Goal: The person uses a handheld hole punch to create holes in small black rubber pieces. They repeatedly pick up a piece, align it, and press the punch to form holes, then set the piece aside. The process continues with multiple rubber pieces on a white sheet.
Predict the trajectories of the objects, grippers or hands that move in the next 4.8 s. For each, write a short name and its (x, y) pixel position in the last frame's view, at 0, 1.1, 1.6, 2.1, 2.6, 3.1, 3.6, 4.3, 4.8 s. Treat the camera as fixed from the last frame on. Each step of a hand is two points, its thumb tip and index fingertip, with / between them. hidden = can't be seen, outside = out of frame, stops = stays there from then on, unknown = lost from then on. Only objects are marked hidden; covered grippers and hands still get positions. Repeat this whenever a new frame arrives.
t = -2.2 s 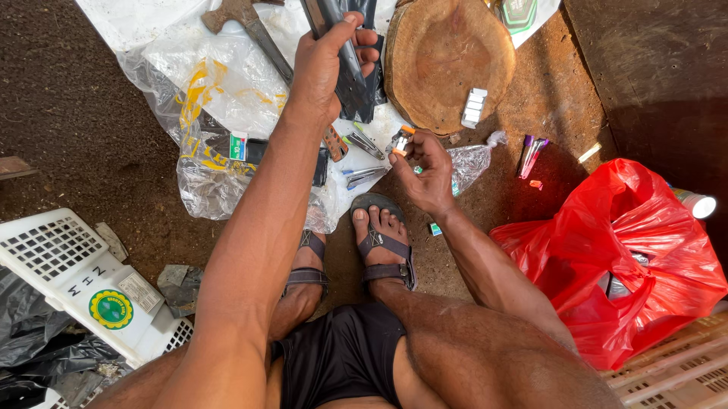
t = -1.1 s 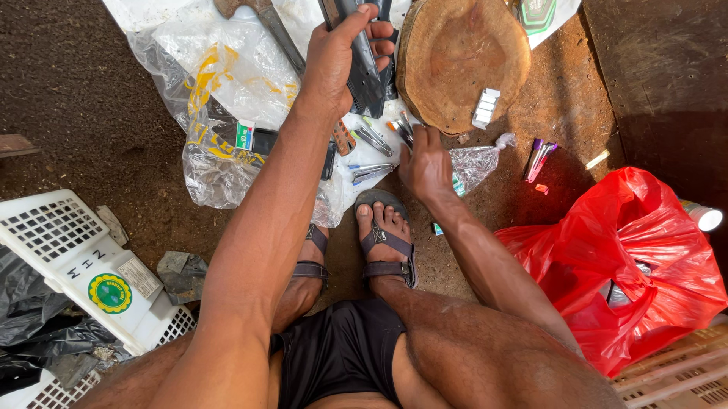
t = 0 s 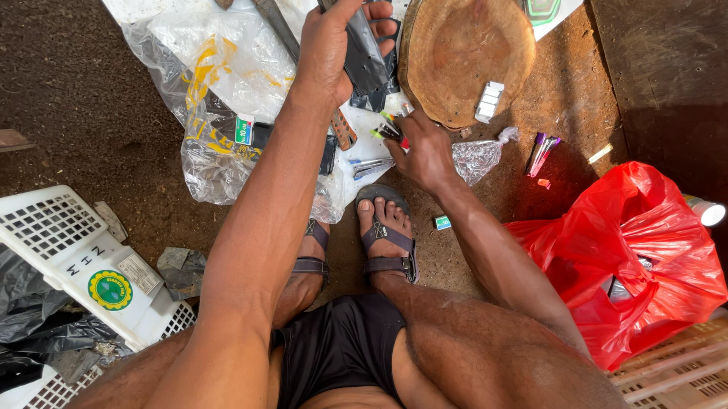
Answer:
stack of black plastic pieces: (362, 48) (443, 36) (502, 55) (519, 23) (519, 23) (514, 40) (526, 39) (520, 44) (520, 61)
blue stapler: (371, 167) (502, 98) (561, 92) (539, 111) (557, 111) (562, 110) (561, 110) (552, 113) (577, 94)
yellow-green stapler: (389, 130) (406, 138) stops
left hand: outside/(375, 1) (448, 2)/outside (481, 60)/(496, 34) (505, 62)/(524, 29) (493, 89)/(522, 21) (501, 65)/(528, 35) (498, 99)/(545, 12) (497, 97)/(531, 15) (482, 101)/(533, 51)
right hand: (387, 141)/(397, 120) (462, 92)/(468, 74) (523, 76)/(523, 83) (492, 101)/(506, 83) (503, 105)/(523, 75) (515, 101)/(520, 97) (518, 96)/(521, 94) (515, 93)/(530, 90) (524, 83)/(531, 83)

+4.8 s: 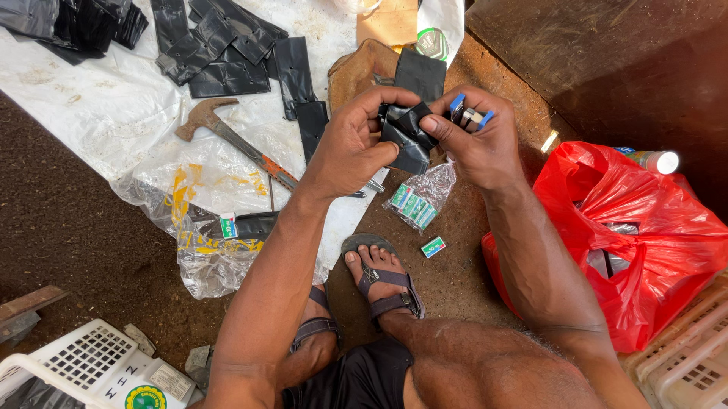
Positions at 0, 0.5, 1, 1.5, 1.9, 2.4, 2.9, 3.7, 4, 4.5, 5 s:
stack of black plastic pieces: (412, 108) (405, 97) (404, 97) (406, 100) (410, 108) (402, 108) (402, 123) (393, 122) (384, 122) (402, 119) (404, 122)
blue stapler: (471, 116) (471, 122) (452, 133) (454, 130) (466, 119) (452, 143) (470, 116) (440, 164) (441, 160) (442, 149) (442, 158)
left hand: (394, 148)/(415, 99) (380, 136)/(403, 105) (391, 140)/(404, 101) (403, 148)/(407, 98) (398, 156)/(409, 101) (402, 136)/(404, 101) (400, 125)/(406, 116) (370, 146)/(396, 119) (362, 136)/(390, 110) (356, 118)/(385, 103) (367, 113)/(389, 102)
right hand: (424, 122)/(431, 120) (424, 136)/(424, 129) (416, 147)/(421, 140) (414, 142)/(416, 136) (423, 120)/(428, 120) (412, 182)/(419, 132) (434, 112)/(439, 93) (396, 192)/(399, 143) (401, 160)/(396, 151) (402, 157)/(401, 147) (393, 165)/(400, 159)

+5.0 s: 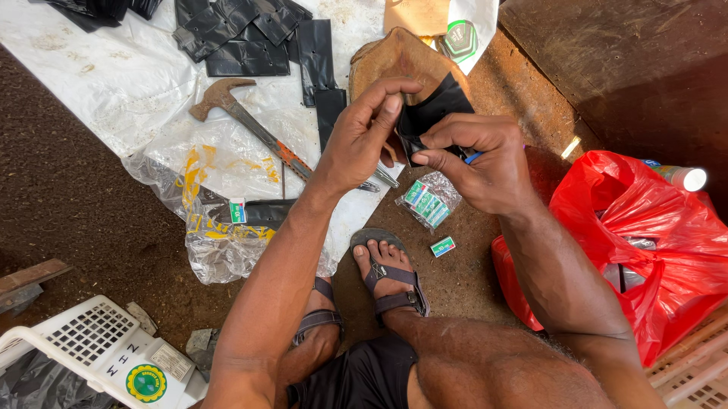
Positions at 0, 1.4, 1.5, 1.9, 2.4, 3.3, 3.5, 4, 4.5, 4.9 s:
stack of black plastic pieces: (432, 114) (423, 113) (423, 111) (414, 110) (405, 118) (405, 116) (406, 117) (407, 122) (401, 121) (406, 112)
blue stapler: (469, 155) (473, 153) (460, 171) (460, 166) (460, 159) (454, 144) (453, 146) (461, 135) (458, 146) (455, 156)
left hand: (395, 101)/(418, 92) (396, 132)/(423, 106) (397, 126)/(421, 103) (396, 100)/(412, 90) (381, 132)/(412, 102) (412, 173)/(420, 108) (397, 162)/(422, 107) (391, 164)/(418, 104) (402, 151)/(412, 100) (397, 141)/(414, 97)
right hand: (416, 158)/(425, 152) (438, 130)/(425, 121) (425, 147)/(417, 138) (420, 169)/(416, 153) (423, 148)/(419, 140) (412, 170)/(426, 161) (411, 180)/(417, 167) (425, 149)/(433, 146) (409, 188)/(417, 148) (415, 158)/(418, 156)

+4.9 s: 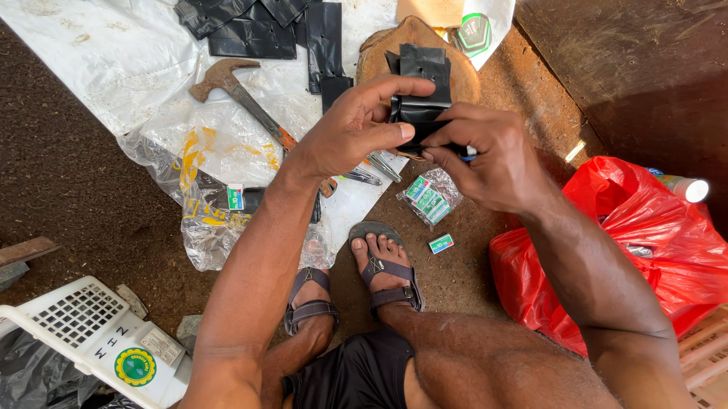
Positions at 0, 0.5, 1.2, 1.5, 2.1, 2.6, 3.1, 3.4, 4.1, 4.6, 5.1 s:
stack of black plastic pieces: (421, 102) (425, 112) (425, 112) (423, 117) (423, 105) (423, 103) (425, 108) (423, 103) stops
blue stapler: (468, 151) (471, 135) (475, 131) (484, 114) (476, 138) (468, 141) (491, 115) (477, 134) (475, 137) (486, 110) (477, 122)
left hand: (410, 132)/(430, 87) (411, 156)/(441, 96) (422, 162)/(436, 91) (409, 160)/(434, 94) (419, 173)/(433, 87) (408, 152)/(426, 78) (398, 154)/(424, 82) (412, 163)/(424, 80) (415, 156)/(426, 75) (400, 151)/(424, 73) (415, 158)/(423, 74)
right hand: (427, 151)/(430, 149) (425, 167)/(443, 155) (430, 163)/(442, 150) (440, 129)/(451, 121) (428, 157)/(431, 147) (420, 184)/(430, 134) (452, 106)/(457, 79) (425, 157)/(436, 137) (434, 154)/(433, 138) (446, 115)/(455, 109) (430, 136)/(437, 130)

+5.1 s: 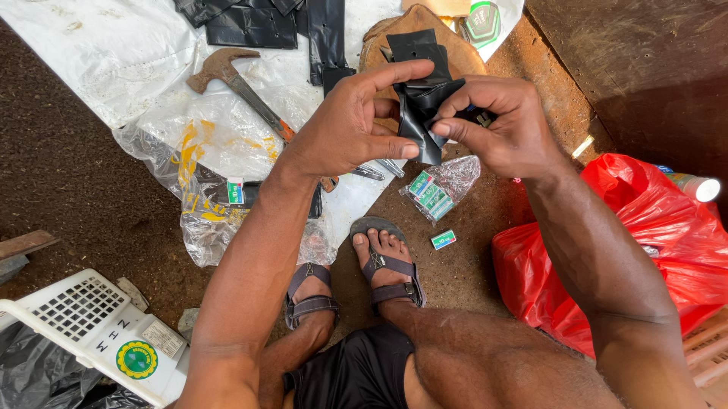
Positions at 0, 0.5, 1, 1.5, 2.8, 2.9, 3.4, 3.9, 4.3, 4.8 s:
blue stapler: (482, 116) (480, 114) (471, 131) (471, 119) (469, 129) (467, 134) (466, 126) (465, 117) (465, 127) (472, 119)
left hand: (418, 152)/(428, 66) (404, 141)/(426, 61) (419, 141)/(424, 64) (413, 145)/(426, 64) (411, 146)/(424, 66) (412, 146)/(425, 62) (410, 139)/(423, 65) (413, 159)/(424, 66) (414, 142)/(422, 59) (414, 136)/(424, 58)
right hand: (433, 130)/(440, 124) (436, 128)/(446, 123) (420, 151)/(429, 136) (434, 128)/(434, 129) (431, 155)/(435, 128) (423, 150)/(433, 128) (440, 114)/(429, 112) (432, 133)/(433, 130) (417, 144)/(429, 120) (447, 110)/(430, 109)

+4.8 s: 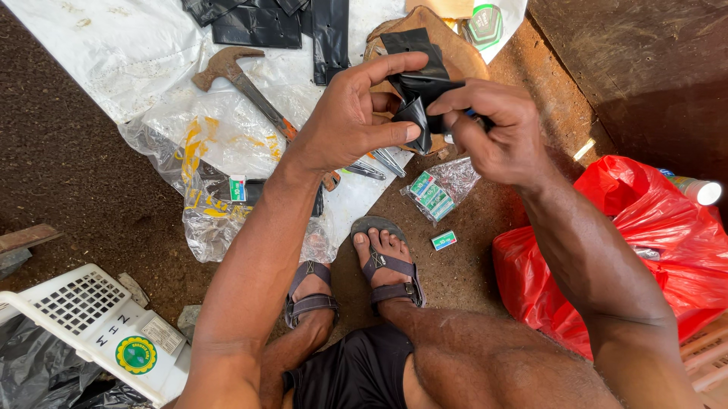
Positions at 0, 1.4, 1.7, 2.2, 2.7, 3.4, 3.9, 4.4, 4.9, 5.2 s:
stack of black plastic pieces: (420, 86) (418, 82) (418, 87) (420, 87) (417, 84) (416, 93) (406, 62) (415, 62) (412, 69) (412, 74)
blue stapler: (475, 118) (467, 120) (469, 113) (474, 109) (467, 125) (469, 114) (489, 116) (471, 100) (471, 106) (470, 106)
left hand: (417, 135)/(428, 58) (421, 138)/(421, 62) (419, 147)/(425, 62) (400, 140)/(421, 63) (419, 132)/(420, 59) (401, 142)/(422, 67) (403, 83)/(411, 59) (403, 91)/(413, 77) (394, 97)/(406, 104) (380, 106)/(392, 118)
right hand: (450, 110)/(434, 109) (422, 137)/(434, 127) (437, 121)/(435, 121) (432, 112)/(445, 112) (417, 144)/(432, 119) (432, 121)/(446, 115) (450, 103)/(458, 86) (477, 58)/(450, 70) (472, 69)/(452, 92) (468, 70)/(442, 81)

